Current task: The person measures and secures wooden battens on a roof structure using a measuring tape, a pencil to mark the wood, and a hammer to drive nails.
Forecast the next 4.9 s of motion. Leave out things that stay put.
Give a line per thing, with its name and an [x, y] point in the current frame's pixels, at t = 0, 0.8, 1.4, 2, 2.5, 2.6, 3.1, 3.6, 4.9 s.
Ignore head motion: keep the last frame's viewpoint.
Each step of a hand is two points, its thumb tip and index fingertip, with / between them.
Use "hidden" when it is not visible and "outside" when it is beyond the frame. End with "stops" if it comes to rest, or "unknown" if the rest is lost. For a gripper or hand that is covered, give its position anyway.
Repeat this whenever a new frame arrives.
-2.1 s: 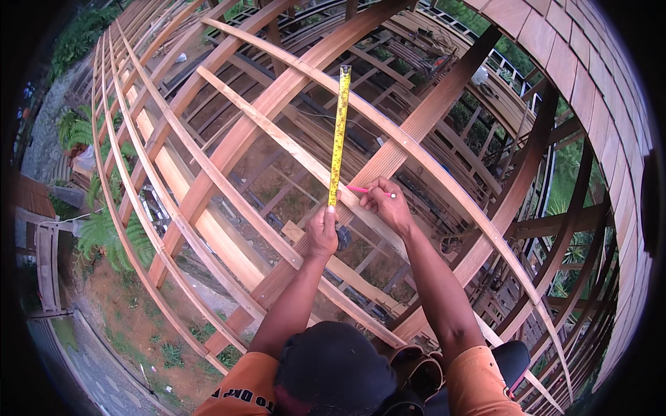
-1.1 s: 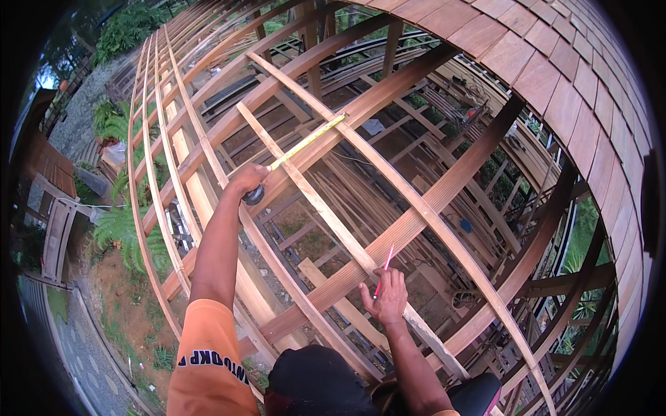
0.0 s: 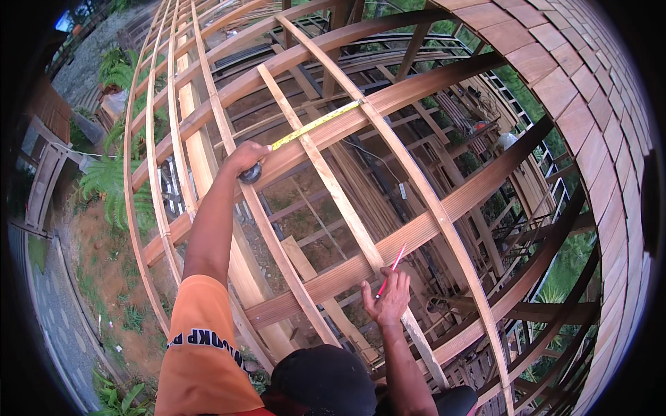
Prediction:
yellow tape measure: [251, 172] [247, 161] [256, 160] [261, 165] [262, 166] [262, 165] [261, 166] [259, 167] [329, 191]
red pencil: [391, 271] [392, 271] [393, 271] [393, 270] [396, 255] [396, 256] [395, 255] [393, 253] [413, 220]
loose wooden batten: [408, 320] [410, 321] [412, 321] [413, 322] [414, 321] [414, 322] [413, 321] [410, 319] [385, 278]
left hand: [273, 149]/[261, 163] [272, 135]/[261, 150] [280, 139]/[266, 148] [282, 146]/[268, 150] [283, 146]/[269, 149] [283, 145]/[269, 149] [282, 146]/[270, 153] [281, 145]/[270, 154] [333, 188]/[326, 178]

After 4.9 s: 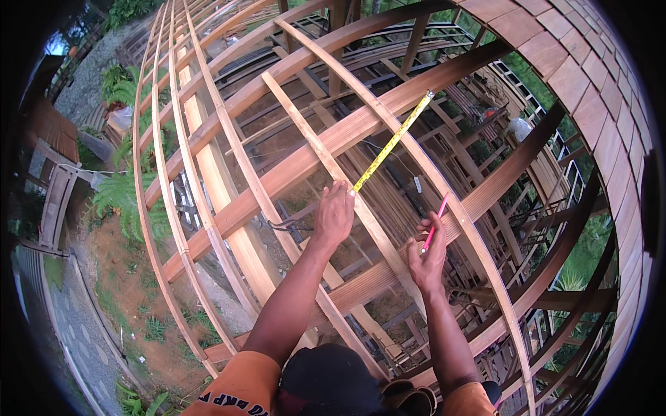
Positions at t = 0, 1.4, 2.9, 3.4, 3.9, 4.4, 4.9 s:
yellow tape measure: [348, 198] [352, 198] outside outside outside hidden hidden
red pencil: [435, 224] [476, 350] hidden hidden hidden hidden hidden
loose wooden batten: [408, 281] [425, 297] [467, 380] stops
left hand: [352, 195]/[343, 184] [354, 193]/[347, 181] outside outside outside outside/[429, 415] [428, 412]/[430, 410]
right hand: [412, 237]/[430, 214] [497, 358]/[481, 347] unknown

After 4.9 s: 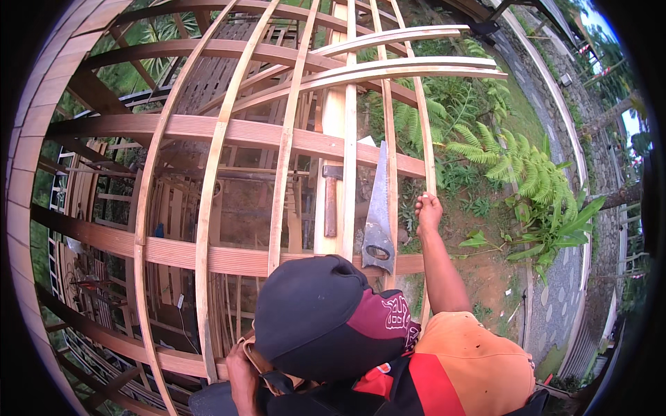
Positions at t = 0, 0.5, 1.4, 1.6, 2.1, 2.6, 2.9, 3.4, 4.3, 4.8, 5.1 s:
hatchet-style hammer with wooden handle: [331, 198] [334, 195] [327, 196] [345, 207] [340, 203] [297, 225] [296, 231] [293, 231] [291, 237] [278, 224] [277, 234]
left hand: [255, 353]/[253, 342] [252, 356]/[249, 346] [289, 346]/[285, 340] [303, 344]/[299, 339] [330, 343]/[328, 337] [316, 352]/[317, 348] [274, 365]/[273, 357] [311, 348]/[310, 348] [314, 354]/[307, 340] [198, 323]/[213, 328] [188, 264]/[191, 260]
right hand: [423, 193]/[421, 191] [321, 203]/[325, 190] [313, 203]/[332, 175] [343, 224]/[354, 197] [352, 223]/[347, 186] [317, 244]/[302, 202] [319, 249]/[300, 207] [313, 250]/[298, 209] [315, 256]/[294, 218] [282, 241]/[272, 213] [283, 254]/[274, 220]

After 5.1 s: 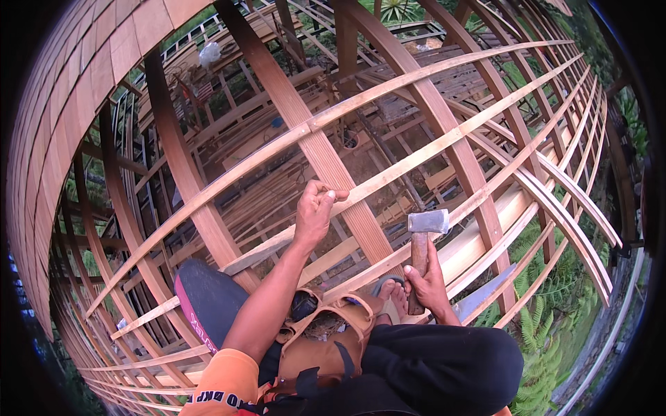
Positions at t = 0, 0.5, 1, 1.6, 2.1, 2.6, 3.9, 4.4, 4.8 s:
hatchet-style hammer with wooden handle: [420, 250] [394, 221] [385, 207] [424, 214] [416, 217] [389, 251] [463, 211] [481, 237] [515, 203]
loose wooden batten: [289, 235] [289, 235] [289, 235] [289, 235] [303, 226] [308, 232] [309, 228] [310, 228] [302, 232]
small metal nail: [335, 193] [348, 193] stops
left hand: [333, 191]/[336, 191] [350, 196]/[348, 194] [354, 200]/[352, 196] [354, 201]/[353, 197] [334, 226]/[315, 173] [311, 239]/[306, 211] [310, 237]/[305, 226] stops
right hand: [407, 267]/[423, 236] [393, 248]/[399, 217] [384, 232]/[391, 203] [388, 233]/[396, 218] [405, 239]/[412, 219] [386, 272]/[391, 253] [412, 228]/[440, 199] [420, 236]/[455, 204] [456, 215]/[482, 181]

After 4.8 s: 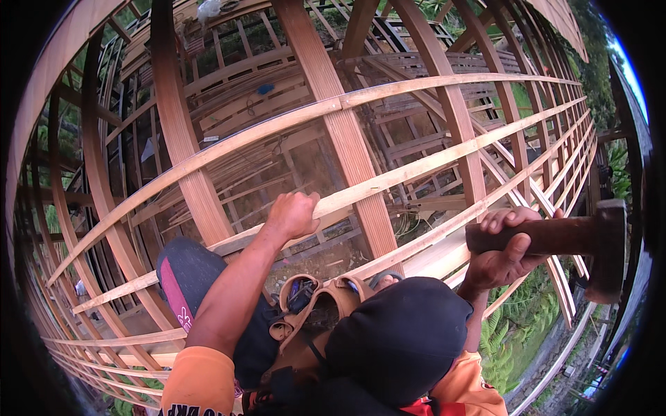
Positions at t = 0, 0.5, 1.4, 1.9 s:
hatchet-style hammer with wooden handle: [557, 238] [517, 203] [394, 218] [460, 227]
loose wooden batten: [307, 212] [309, 211] [322, 209] [315, 211]
right hand: [512, 237]/[529, 210] [481, 229]/[486, 210] [387, 239]/[393, 231] [422, 238]/[426, 229]

